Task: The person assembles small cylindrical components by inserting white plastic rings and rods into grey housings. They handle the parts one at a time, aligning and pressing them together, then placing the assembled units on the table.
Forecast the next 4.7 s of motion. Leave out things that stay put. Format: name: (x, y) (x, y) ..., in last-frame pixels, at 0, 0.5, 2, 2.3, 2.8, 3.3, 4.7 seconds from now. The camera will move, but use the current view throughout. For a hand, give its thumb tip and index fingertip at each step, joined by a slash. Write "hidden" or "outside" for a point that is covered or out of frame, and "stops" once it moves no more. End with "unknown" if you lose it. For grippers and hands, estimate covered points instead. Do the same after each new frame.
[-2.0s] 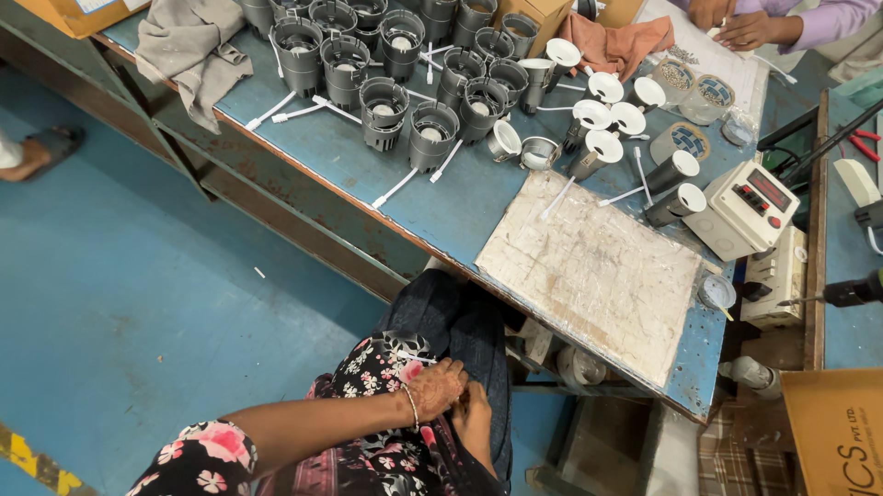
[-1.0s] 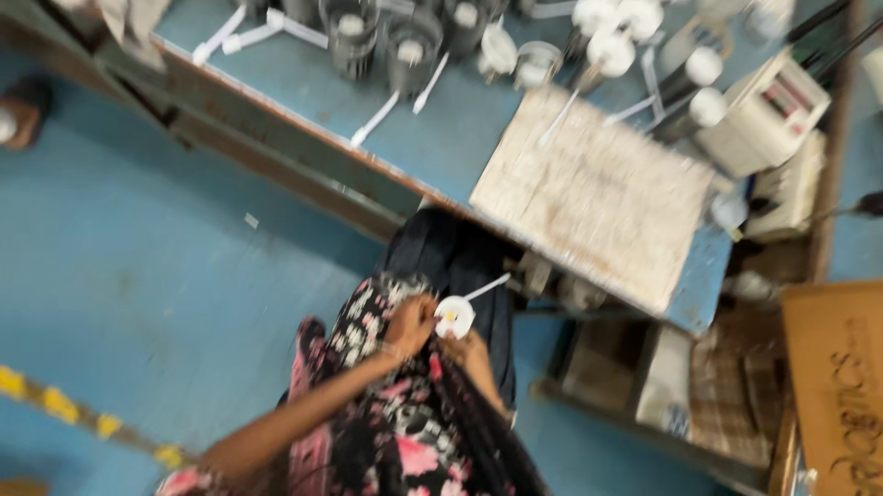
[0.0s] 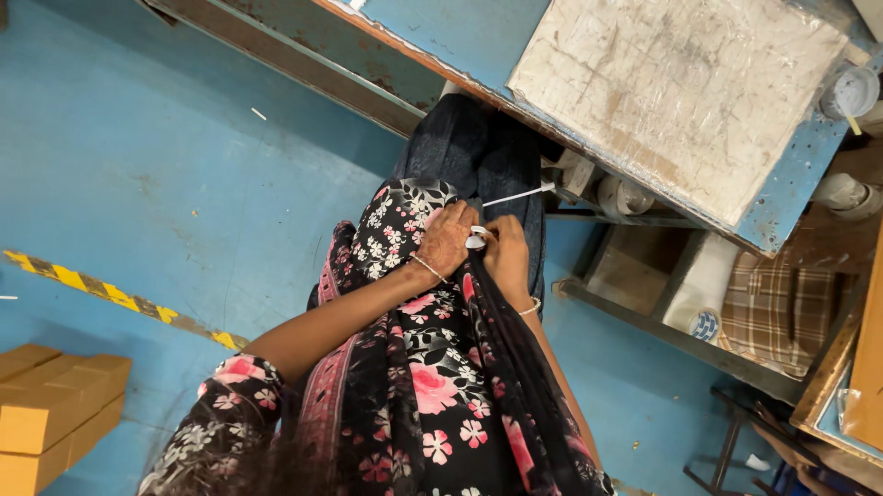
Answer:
grey cylindrical housing with white cone and cable: (475, 229) (477, 225) (492, 206) (484, 196) (484, 193) (484, 190) (525, 260)
white plastic ring: (477, 231) (480, 225) (487, 217) (486, 216) (485, 211) (485, 207) (524, 260)
left hand: (466, 234)/(473, 219) (475, 231)/(474, 212) (474, 216)/(482, 209) (472, 213)/(483, 206) (469, 223)/(482, 191) (474, 221)/(484, 189) (529, 299)/(544, 221)
right hand: (488, 234)/(488, 229) (491, 230)/(494, 225) (501, 228)/(507, 218) (491, 220)/(494, 211) (496, 215)/(494, 205) (493, 214)/(492, 204) (536, 287)/(550, 241)

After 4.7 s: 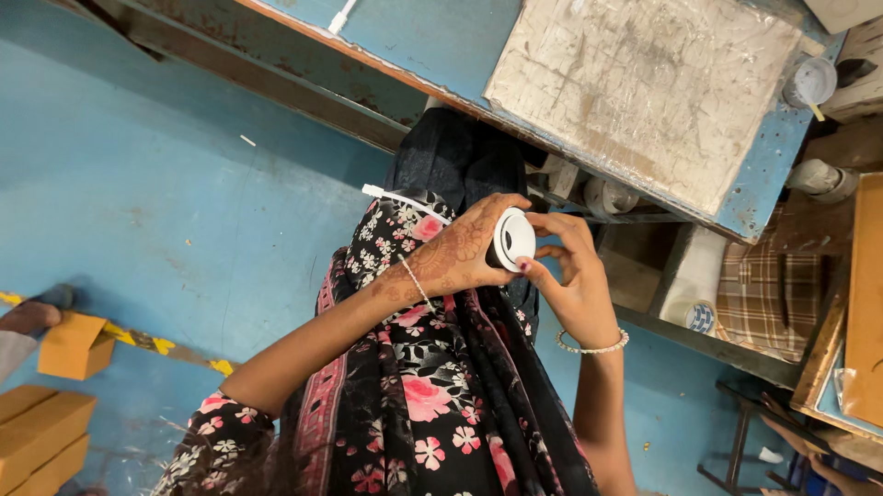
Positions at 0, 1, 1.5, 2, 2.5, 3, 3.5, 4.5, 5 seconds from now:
grey cylindrical housing with white cone and cable: (508, 240) (431, 262) (431, 257) (437, 250) (437, 252) (446, 261) (468, 254) (461, 257) (457, 253)
white plastic ring: (506, 240) (425, 264) (424, 260) (429, 254) (430, 253) (442, 260) (467, 250) (461, 248) (460, 246)
left hand: (515, 278)/(523, 202) (432, 289)/(430, 245) (438, 285)/(434, 242) (442, 283)/(435, 234) (441, 284)/(438, 227) (439, 290)/(459, 239) (458, 267)/(467, 236) (465, 255)/(463, 241) (457, 232)/(465, 224)
right hand: (519, 264)/(529, 219) (432, 282)/(442, 246) (437, 279)/(433, 237) (439, 267)/(437, 229) (438, 275)/(439, 231) (457, 254)/(457, 232) (480, 260)/(487, 254) (474, 252)/(480, 239) (471, 246)/(479, 234)

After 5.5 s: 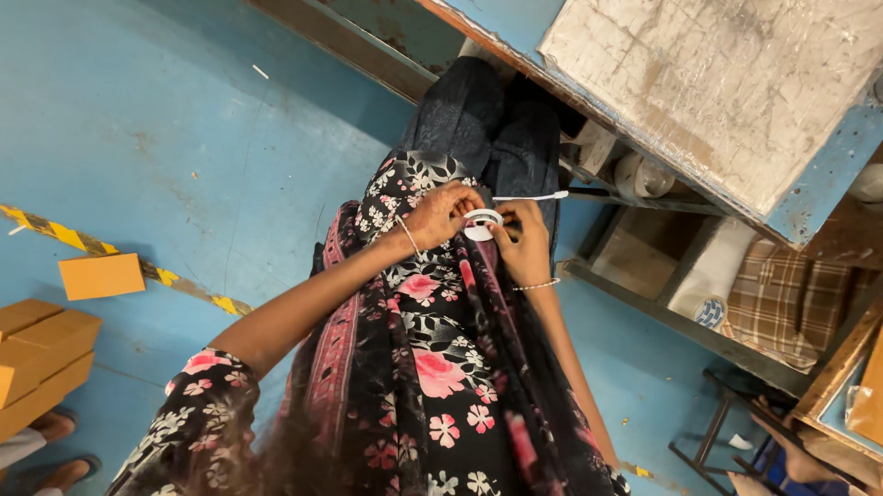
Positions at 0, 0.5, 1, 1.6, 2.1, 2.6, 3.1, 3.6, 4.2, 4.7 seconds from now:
grey cylindrical housing with white cone and cable: (480, 218) (483, 214) (482, 211) (484, 207) (498, 220) (506, 244) (504, 257) (507, 272) (494, 262) (472, 243)
white plastic ring: (481, 216) (485, 217) (484, 218) (486, 212) (497, 220) (523, 243) (521, 258) (525, 274) (508, 262) (469, 243)
left hand: (473, 220)/(481, 210) (475, 222)/(476, 213) (467, 219)/(476, 211) (477, 224)/(481, 200) (483, 256)/(501, 195) (519, 282)/(524, 218) (521, 302)/(523, 230) (522, 319)/(531, 237) (509, 300)/(516, 226) (474, 273)/(475, 235)
right hand: (489, 225)/(498, 212) (491, 222)/(491, 212) (492, 221)/(492, 210) (502, 220)/(493, 206) (520, 217)/(520, 209) (536, 238)/(519, 228) (534, 287)/(532, 234) (536, 302)/(534, 250) (518, 288)/(519, 233) (479, 263)/(484, 224)

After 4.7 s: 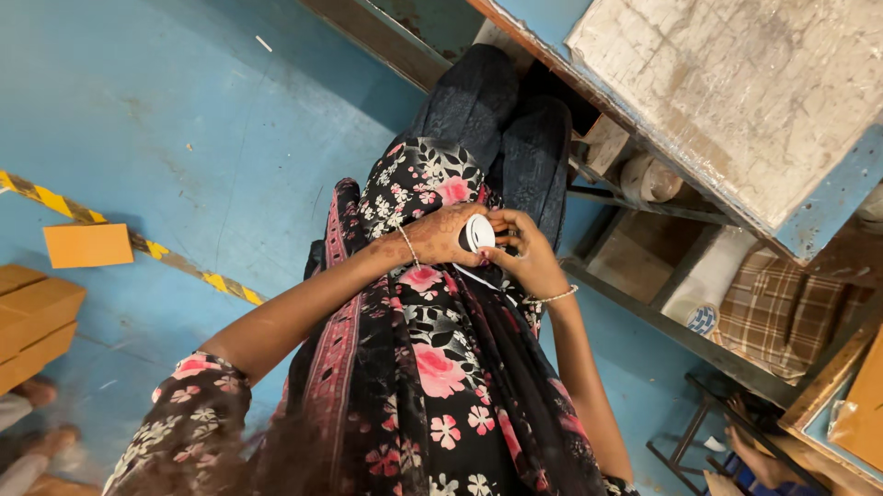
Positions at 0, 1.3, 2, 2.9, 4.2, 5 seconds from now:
grey cylindrical housing with white cone and cable: (476, 234) (494, 262) (492, 267) (486, 248) (516, 254) (526, 280)
white plastic ring: (473, 234) (479, 271) hidden (470, 248) (486, 295) (471, 306)
left hand: (477, 264)/(479, 227) (488, 293)/(481, 251) (488, 290)/(485, 234) (479, 277)/(480, 243) (514, 281)/(520, 268) (479, 320)/(497, 277)
right hand: (482, 254)/(489, 215) (512, 281)/(503, 240) (505, 294)/(505, 252) (493, 273)/(498, 225) (488, 310)/(540, 254) (536, 288)/(545, 256)

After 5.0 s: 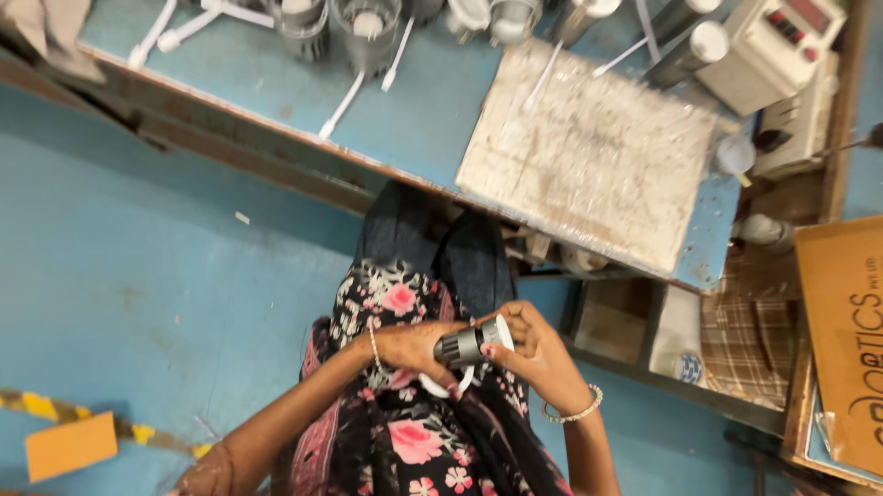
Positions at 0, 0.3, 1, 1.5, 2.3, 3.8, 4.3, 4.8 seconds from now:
grey cylindrical housing with white cone and cable: (472, 343) (512, 314) (616, 109) (620, 100) stops
white plastic ring: (444, 384) (451, 380) (461, 132) (491, 131) (522, 189) (532, 249) stops
grey cylindrical housing with white cone and cable: (688, 55) (688, 55) (688, 55) (691, 52) (620, 217) (537, 244) stops
left hand: (452, 395)/(464, 352) (441, 409)/(474, 380) (480, 166)/(470, 105) (508, 159)/(489, 97) (528, 227)/(525, 152) (532, 290)/(544, 217) (540, 280)/(545, 206) (540, 279)/(547, 207)
right hand: (489, 351)/(493, 322) (540, 316)/(529, 298) (605, 105)/(638, 81) (683, 53)/(724, 31) (601, 251)/(622, 175) (551, 274)/(541, 221) (528, 262)/(558, 223) (529, 275)/(556, 229)

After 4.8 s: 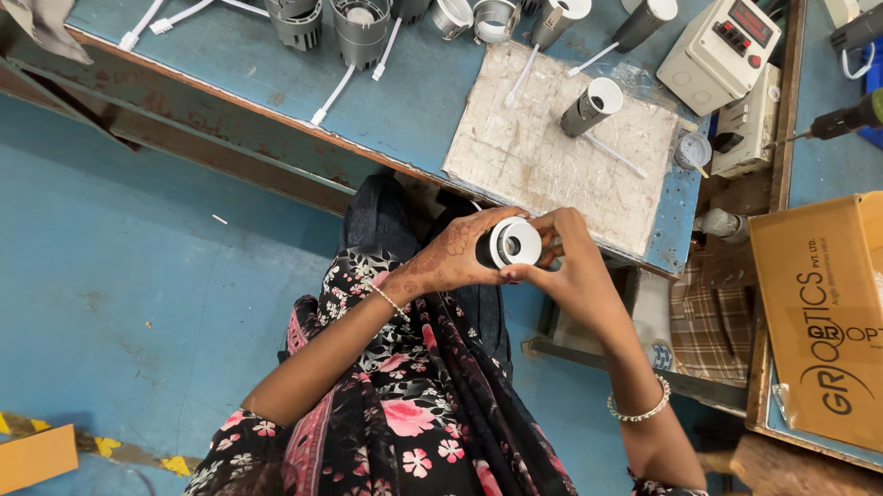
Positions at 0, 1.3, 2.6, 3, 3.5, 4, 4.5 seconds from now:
white plastic ring: (508, 244) (427, 315) hidden (419, 289) (420, 281) (421, 283) hidden
grey cylindrical housing with white cone and cable: (512, 244) (427, 317) (430, 299) stops
left hand: (518, 279)/(523, 209) (416, 314)/(412, 305) (425, 283)/(426, 274) (438, 288)/(438, 276) (439, 291)/(439, 278) (449, 290)/(445, 277) (451, 283)/(445, 270)
right hand: (506, 275)/(532, 229) (435, 323)/(445, 316) (428, 292)/(433, 273) (429, 288)/(435, 280) (429, 283)/(433, 273) (428, 288)/(434, 275) (421, 279)/(429, 275)

